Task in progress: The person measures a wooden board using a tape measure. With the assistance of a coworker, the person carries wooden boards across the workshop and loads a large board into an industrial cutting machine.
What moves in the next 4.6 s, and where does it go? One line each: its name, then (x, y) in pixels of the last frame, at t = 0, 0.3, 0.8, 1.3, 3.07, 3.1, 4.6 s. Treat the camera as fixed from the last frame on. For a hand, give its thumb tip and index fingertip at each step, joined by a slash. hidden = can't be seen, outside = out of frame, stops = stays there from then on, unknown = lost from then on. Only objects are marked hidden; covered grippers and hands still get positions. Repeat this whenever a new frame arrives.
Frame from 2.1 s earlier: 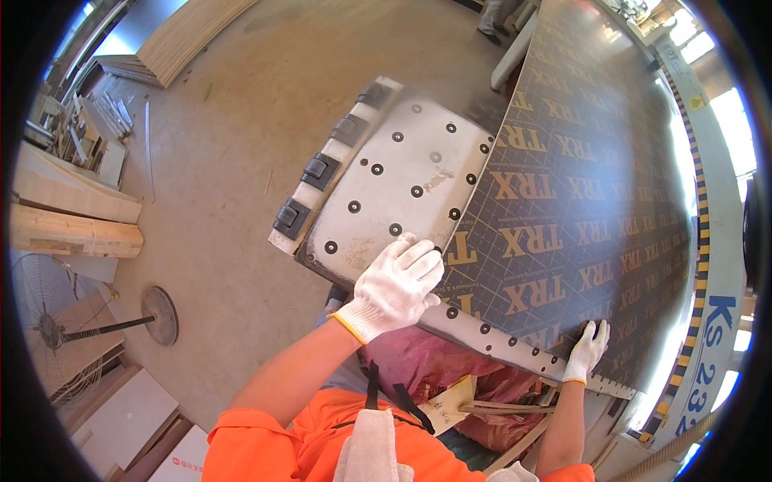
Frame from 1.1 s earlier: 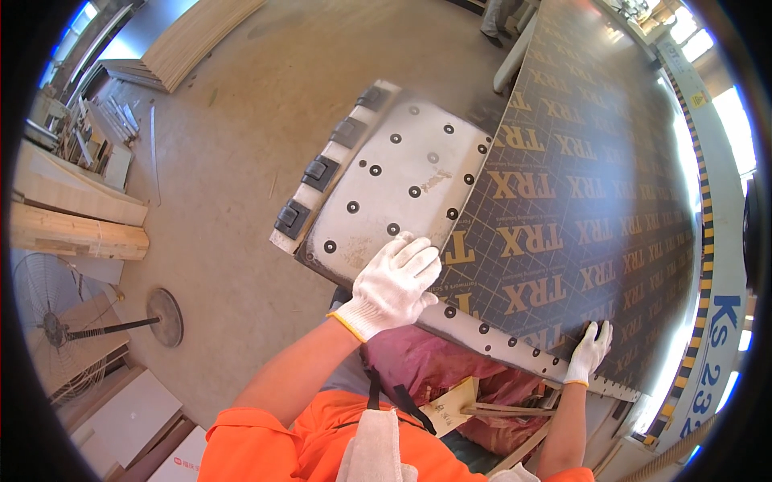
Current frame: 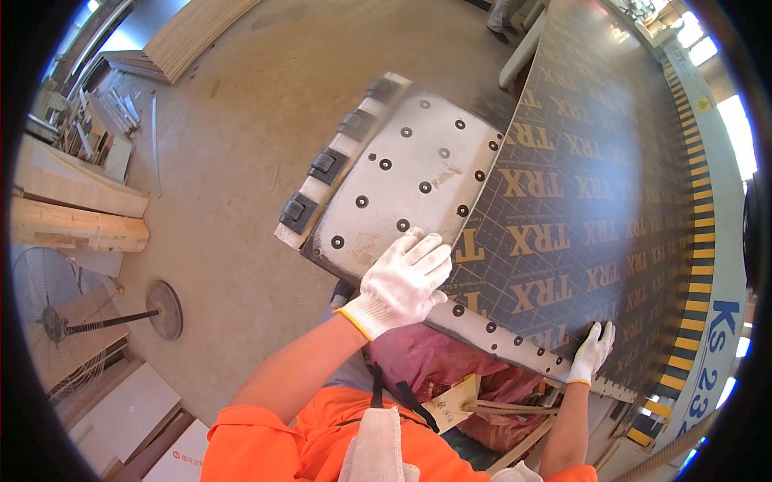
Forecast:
large black plywood board with gold TRX print: (591, 178) (592, 180) (599, 176) (606, 173) (610, 80) (607, 77) (608, 21)
left hand: (436, 297)/(448, 265) (435, 297)/(446, 265) (444, 295)/(446, 257) (331, 326)/(345, 304) (258, 115)/(259, 122) (260, 108)/(261, 115) (544, 7)/(562, 6)
right hand: (599, 325)/(610, 324) (598, 324)/(610, 323) (580, 310)/(594, 304) (479, 243)/(518, 232) (521, 210)/(545, 232) (521, 212)/(544, 235) (613, 56)/(633, 71)

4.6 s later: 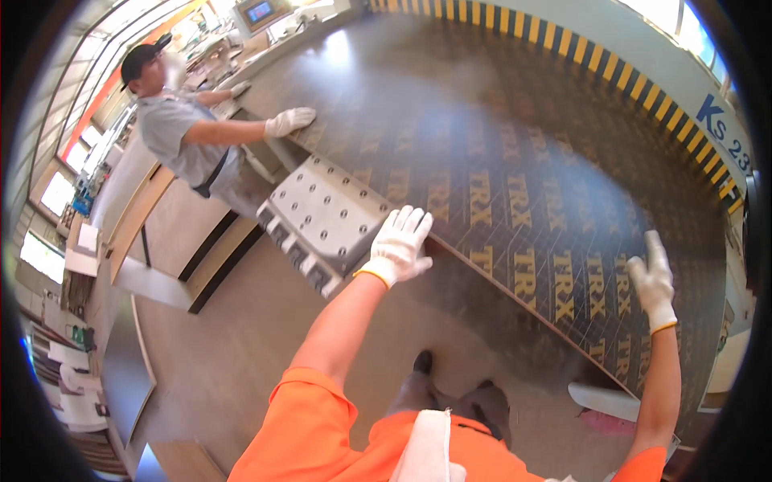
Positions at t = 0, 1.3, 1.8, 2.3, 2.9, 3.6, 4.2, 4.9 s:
large black plywood board with gold TRX print: (507, 151) (475, 121) (466, 118) (475, 116) (486, 127) stops
left hand: (429, 258)/(428, 214) (434, 240)/(441, 208) stops
right hand: (637, 262)/(649, 234) (580, 354)/(600, 320) (579, 349)/(594, 313) (581, 354)/(598, 320) (575, 358)/(595, 320) stops

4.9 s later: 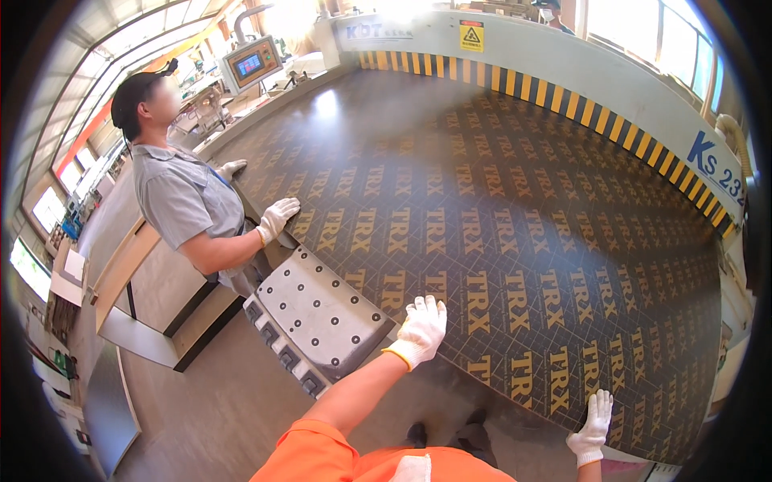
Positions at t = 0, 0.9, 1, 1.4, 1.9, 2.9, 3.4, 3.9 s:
large black plywood board with gold TRX print: (485, 205) (498, 209) (499, 208) (504, 221) (502, 231) (495, 224) (482, 216) (462, 193)
left hand: (429, 334)/(437, 302) (436, 319)/(442, 298) (437, 316)/(442, 295) (433, 315)/(440, 294) (434, 316)/(440, 296) (444, 314)/(451, 294) (441, 327)/(445, 307) (433, 344)/(439, 324)

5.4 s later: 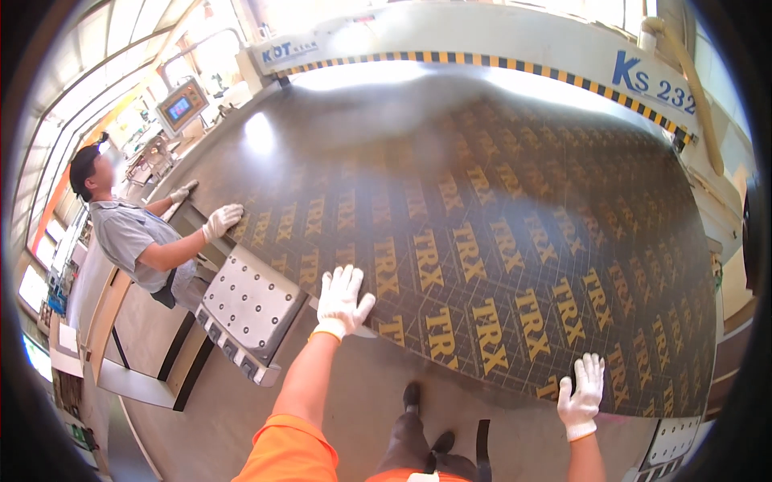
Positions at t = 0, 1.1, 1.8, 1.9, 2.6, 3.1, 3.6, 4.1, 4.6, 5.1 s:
large black plywood board with gold TRX print: (446, 175) (420, 234) (414, 240) (416, 237) (438, 232) (392, 201) (436, 242) (427, 258) hidden hidden
left hand: (371, 298)/(357, 271) (375, 275)/(375, 269) (375, 269)/(383, 264) (371, 272)/(377, 267) (378, 264)/(379, 259) (397, 257)/(389, 231) (398, 247)/(394, 215) (398, 246)/(396, 215) (404, 238)/(411, 217) (409, 236)/(415, 211)
right hand: (568, 382)/(580, 364) (585, 376)/(596, 361) unknown

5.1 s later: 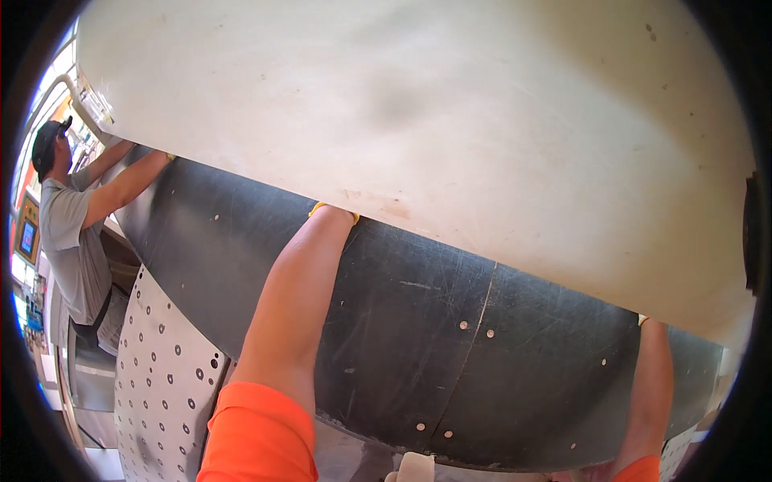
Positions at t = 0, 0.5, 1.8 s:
left hand: (387, 170)/(378, 153) (385, 169)/(375, 149) (351, 192)/(333, 168)

